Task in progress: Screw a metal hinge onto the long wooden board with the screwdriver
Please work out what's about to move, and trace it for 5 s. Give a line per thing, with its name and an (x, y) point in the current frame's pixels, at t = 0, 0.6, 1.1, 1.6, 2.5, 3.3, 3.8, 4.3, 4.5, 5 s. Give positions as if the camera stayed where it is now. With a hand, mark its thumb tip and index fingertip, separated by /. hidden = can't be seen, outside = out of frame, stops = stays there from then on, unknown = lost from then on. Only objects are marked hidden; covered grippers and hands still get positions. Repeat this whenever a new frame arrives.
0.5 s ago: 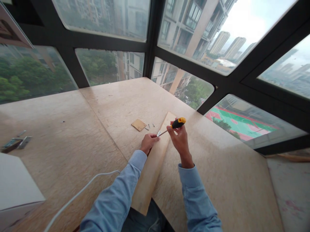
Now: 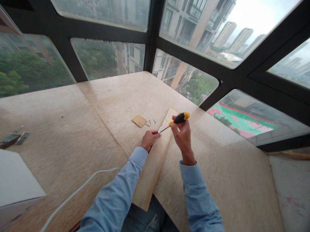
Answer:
black and yellow screwdriver: (177, 121) (178, 121) (177, 121) (177, 121) (180, 135) stops
left hand: (161, 135)/(159, 134) (161, 135)/(159, 134) (161, 135)/(160, 134) (161, 135)/(160, 134) (161, 135)/(159, 133) (161, 134)/(160, 133) (161, 135)/(160, 133) (158, 134)/(160, 134) (158, 132)/(159, 133) (157, 128)/(158, 131)
right hand: (170, 123)/(176, 117) (169, 122)/(177, 117) (169, 123)/(177, 116) (170, 122)/(175, 116) (177, 132)/(180, 129) (159, 131)/(160, 135) (164, 126)/(162, 128) (154, 125)/(151, 122) (161, 130)/(159, 127) (158, 166)/(159, 153)

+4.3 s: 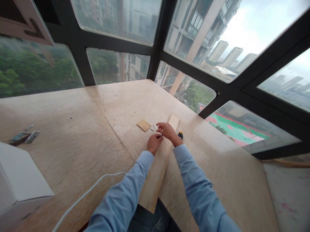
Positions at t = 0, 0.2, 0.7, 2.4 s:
black and yellow screwdriver: (181, 136) (181, 136) (181, 136) (160, 122)
long wooden board: (159, 162) (159, 162) (158, 159) (151, 141)
small metal hinge: (161, 135) (163, 134) (161, 133) (152, 127)
left hand: (162, 138)/(163, 138) (162, 137)/(163, 137) (161, 133)/(162, 135) (150, 155)/(151, 148)
right hand: (158, 129)/(155, 126) (165, 134)/(163, 131) (162, 169)/(163, 156) (159, 119)/(162, 118)

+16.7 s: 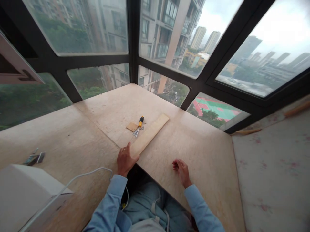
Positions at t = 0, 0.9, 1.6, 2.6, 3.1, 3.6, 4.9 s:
long wooden board: (147, 137) (198, 164) (227, 196) (221, 195) (221, 189) stops
left hand: (137, 154)/(130, 142) (190, 194)/(182, 173) (191, 208)/(194, 200) (189, 207)/(194, 205) (182, 214)/(190, 211) (158, 159)/(159, 158) (139, 131)/(140, 130)
right hand: (176, 159)/(173, 163) (203, 161)/(200, 159) (231, 184)/(225, 182) (224, 186)/(223, 186) (221, 185)/(219, 179) (188, 181)/(186, 176) (183, 175)/(182, 173)

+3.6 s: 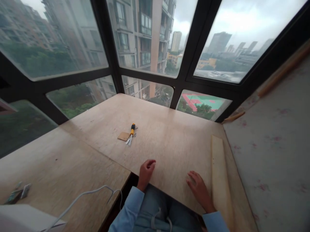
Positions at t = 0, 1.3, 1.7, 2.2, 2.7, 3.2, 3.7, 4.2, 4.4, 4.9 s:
black and yellow screwdriver: (132, 131) (131, 132) (137, 129) (172, 144) (208, 164) (237, 173) (233, 177) (234, 181) stops
left hand: (154, 164)/(155, 163) (132, 139)/(132, 138) (141, 139)/(140, 138) (171, 157)/(170, 155) (190, 176)/(190, 174) (156, 167)/(153, 166) (142, 154)/(141, 152) (127, 144)/(125, 142) (128, 144)/(126, 142) (128, 145)/(128, 145)
right hand: (188, 179)/(187, 174) (183, 174)/(182, 173) (183, 174)/(181, 172) (186, 169)/(185, 166) (208, 158)/(205, 154) (233, 175)/(234, 173) (233, 180)/(235, 177) (232, 183)/(233, 179) (232, 183)/(234, 181) (230, 183)/(232, 182)

